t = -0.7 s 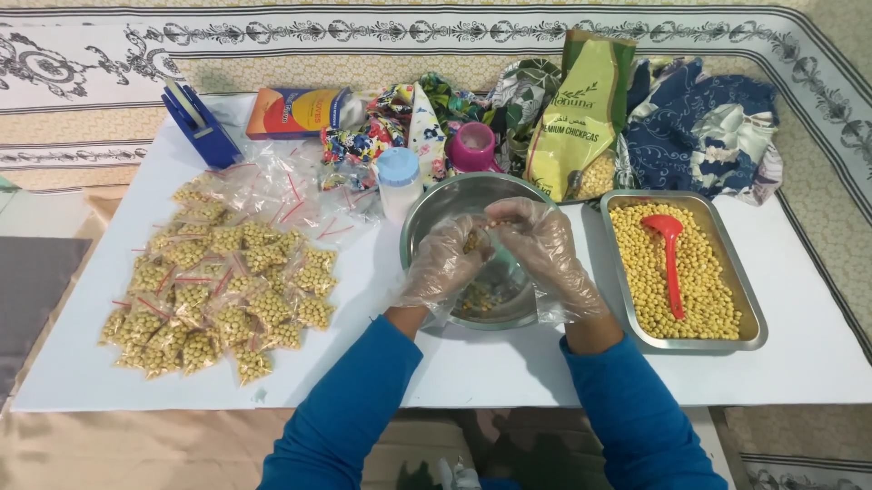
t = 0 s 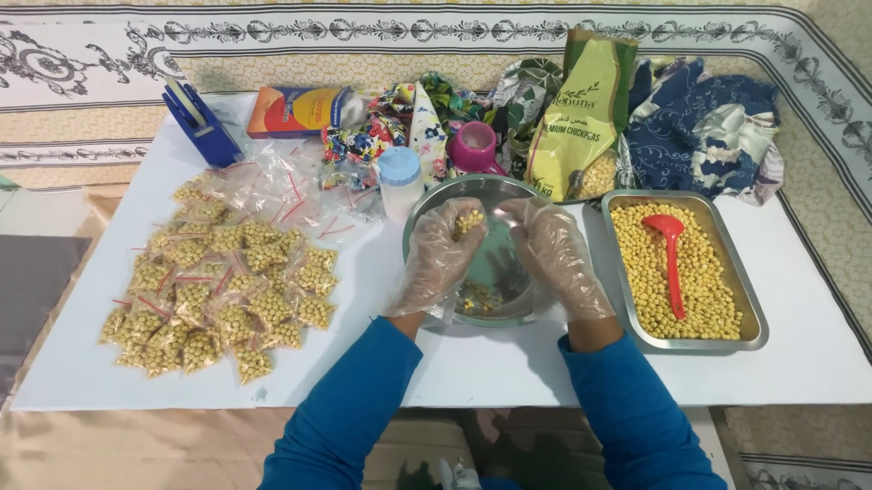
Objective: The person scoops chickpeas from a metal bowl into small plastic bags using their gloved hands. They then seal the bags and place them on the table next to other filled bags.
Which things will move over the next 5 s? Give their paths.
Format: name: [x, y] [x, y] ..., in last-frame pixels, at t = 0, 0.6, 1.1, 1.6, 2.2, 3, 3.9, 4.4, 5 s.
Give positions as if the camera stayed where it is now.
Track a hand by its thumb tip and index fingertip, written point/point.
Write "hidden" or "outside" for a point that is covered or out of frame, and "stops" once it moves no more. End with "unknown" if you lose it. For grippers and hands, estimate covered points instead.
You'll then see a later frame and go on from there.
left hand: [486, 229]/[481, 207] [479, 223]/[473, 199] [477, 222]/[471, 198] [479, 207]/[465, 190] [489, 230]/[476, 204] [498, 239]/[492, 223] [487, 231]/[480, 213] [490, 235]/[481, 216] [484, 229]/[479, 209]
right hand: [514, 227]/[500, 211] [470, 277]/[468, 278] [458, 305]/[456, 293] [452, 294]/[466, 293] [464, 280]/[473, 281] [499, 223]/[490, 216] stops

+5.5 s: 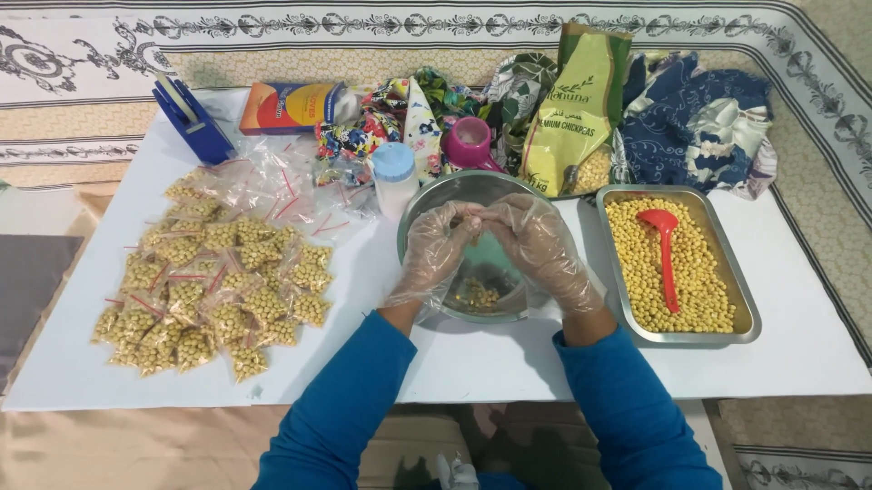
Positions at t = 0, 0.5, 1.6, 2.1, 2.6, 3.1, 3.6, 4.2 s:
small clear zip bag of chickpeas: [473, 227] [478, 230] [459, 244] [334, 309] [269, 327] hidden hidden [294, 340]
left hand: [481, 221]/[480, 215] [483, 217]/[477, 213] [465, 226]/[462, 225] [329, 291]/[328, 295] [262, 326]/[250, 318] [266, 360]/[261, 307] [270, 343]/[256, 301] [278, 330]/[262, 292]
right hand: [485, 222]/[480, 216] [493, 217]/[488, 216] [470, 225]/[469, 225] [334, 283]/[335, 286] [250, 308]/[268, 310] [272, 293]/[256, 272] [264, 293]/[253, 276] [327, 314]/[292, 287]

